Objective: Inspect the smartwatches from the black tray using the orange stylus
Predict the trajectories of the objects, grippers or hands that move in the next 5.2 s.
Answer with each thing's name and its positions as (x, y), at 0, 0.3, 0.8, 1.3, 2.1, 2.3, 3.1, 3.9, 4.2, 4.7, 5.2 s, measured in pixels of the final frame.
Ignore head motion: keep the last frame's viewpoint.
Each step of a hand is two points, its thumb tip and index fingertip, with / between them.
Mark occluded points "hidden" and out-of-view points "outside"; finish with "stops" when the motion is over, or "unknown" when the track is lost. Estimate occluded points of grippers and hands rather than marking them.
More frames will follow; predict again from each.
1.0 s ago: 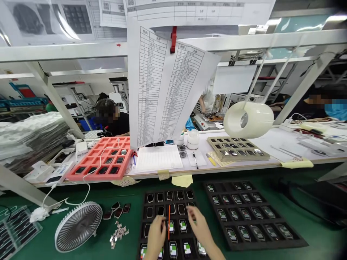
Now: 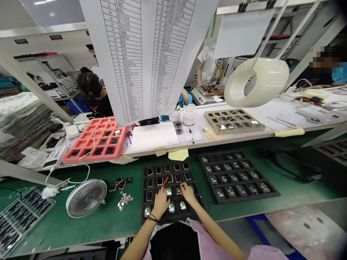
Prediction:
orange stylus: (164, 185) (164, 185) (182, 186) (182, 189) (184, 188) (184, 183) (189, 178) (187, 181) stops
square smartwatch: (169, 191) (169, 191) (169, 192) (169, 192) (166, 185) (161, 179) (163, 174) (161, 178) stops
square smartwatch: (179, 190) (179, 190) (179, 190) (179, 190) (178, 190) (177, 183) (176, 173) (172, 177) stops
left hand: (166, 196)/(167, 191) (163, 189)/(162, 186) (179, 194)/(180, 195) (170, 196)/(170, 190) (171, 188)/(167, 183) (164, 182)/(163, 176) (167, 180)/(162, 165) (163, 176)/(163, 171) (162, 175)/(163, 169) (161, 175)/(163, 169) (163, 177)/(161, 168)
right hand: (178, 186)/(180, 187) (182, 189)/(180, 186) (180, 191)/(176, 189) (180, 187)/(179, 186) (178, 182)/(178, 184) (175, 181)/(177, 179) (177, 176)/(176, 168) (176, 177)/(173, 171) (176, 176)/(173, 171) (178, 174)/(174, 171) (177, 177)/(174, 171)

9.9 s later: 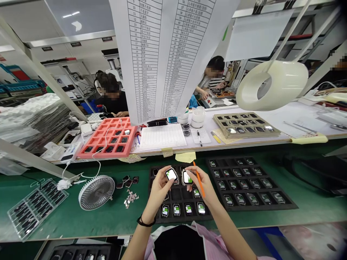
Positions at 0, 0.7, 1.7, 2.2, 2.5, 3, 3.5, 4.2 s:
orange stylus: (199, 179) (197, 180) (194, 182) (195, 182) (195, 182) (196, 180) (193, 185) (201, 186)
square smartwatch: (171, 175) (171, 180) (170, 175) (168, 179) (169, 178) (174, 180) (177, 182) (178, 185)
left hand: (174, 177)/(171, 167) (173, 176)/(173, 173) (172, 174)/(171, 167) (170, 172)/(172, 172) (167, 170)/(171, 169) (179, 186)/(176, 168) (180, 186)/(181, 174) (179, 188)/(183, 175)
right hand: (187, 171)/(185, 171) (185, 173)/(182, 172) (181, 182)/(181, 171) (182, 179)/(180, 171) (182, 178)/(181, 171) (185, 173)/(180, 171) (181, 179)/(177, 168) (184, 181)/(177, 172)

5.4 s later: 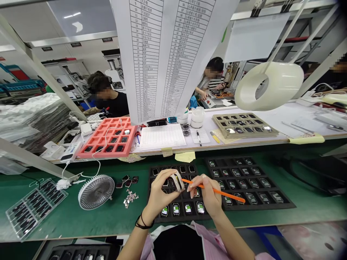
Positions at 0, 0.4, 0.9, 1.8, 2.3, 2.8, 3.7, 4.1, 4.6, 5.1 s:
orange stylus: (214, 191) (215, 188) (216, 190) (201, 182) (197, 185) (201, 184) (198, 192) (194, 193) (199, 190) (196, 188)
square smartwatch: (176, 182) (177, 183) (178, 184) (174, 178) (177, 177) (171, 176) (175, 193) stops
square smartwatch: (181, 181) (181, 181) (182, 182) (179, 177) (182, 173) (183, 175) (186, 192) stops
left hand: (180, 187)/(178, 173) (180, 188)/(179, 173) (179, 189)/(180, 174) (178, 182)/(178, 171) (183, 183)/(179, 168) (177, 182)/(172, 168) (169, 197)/(171, 190) (175, 198)/(176, 198) (164, 197)/(164, 200) (154, 207)/(153, 207)
right hand: (203, 176)/(191, 189) (203, 174)/(192, 188) (202, 175)/(192, 191) (186, 174)/(191, 180) (182, 176)/(191, 183) (186, 172)/(195, 181) (193, 189)/(197, 192) (190, 190)/(193, 192) (197, 188)/(196, 188) (192, 185)/(193, 188)

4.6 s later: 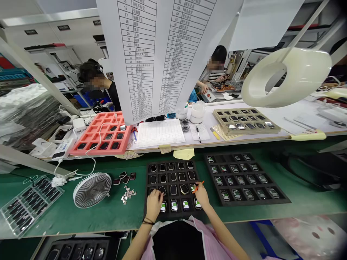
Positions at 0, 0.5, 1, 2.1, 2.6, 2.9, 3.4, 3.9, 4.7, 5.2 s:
orange stylus: (197, 186) (194, 185) (198, 181) (199, 177) (199, 177) (199, 177) (204, 178) (197, 180) stops
square smartwatch: (151, 207) (151, 207) (154, 206) (168, 178) (168, 177) (168, 178) (167, 178) (164, 174) (167, 178) (166, 177)
square smartwatch: (194, 188) (193, 186) (192, 178) (183, 175) (183, 175) (182, 175) (185, 176) (179, 174) stops
left hand: (161, 195)/(162, 197) (152, 204)/(151, 204) (150, 201)/(153, 204) (166, 173)/(167, 169) (165, 173)/(167, 167) (166, 173)/(167, 168) (172, 184)/(167, 164) (168, 177)/(164, 165) (165, 174)/(167, 168) (165, 174)/(166, 166)
right hand: (195, 185)/(194, 185) (190, 182)/(191, 184) (195, 174)/(191, 175) (186, 173)/(181, 165) (185, 173)/(180, 166) (184, 173)/(180, 166) (189, 170)/(180, 166) (182, 178)/(178, 165) (181, 176)/(179, 167) (184, 177)/(180, 164)

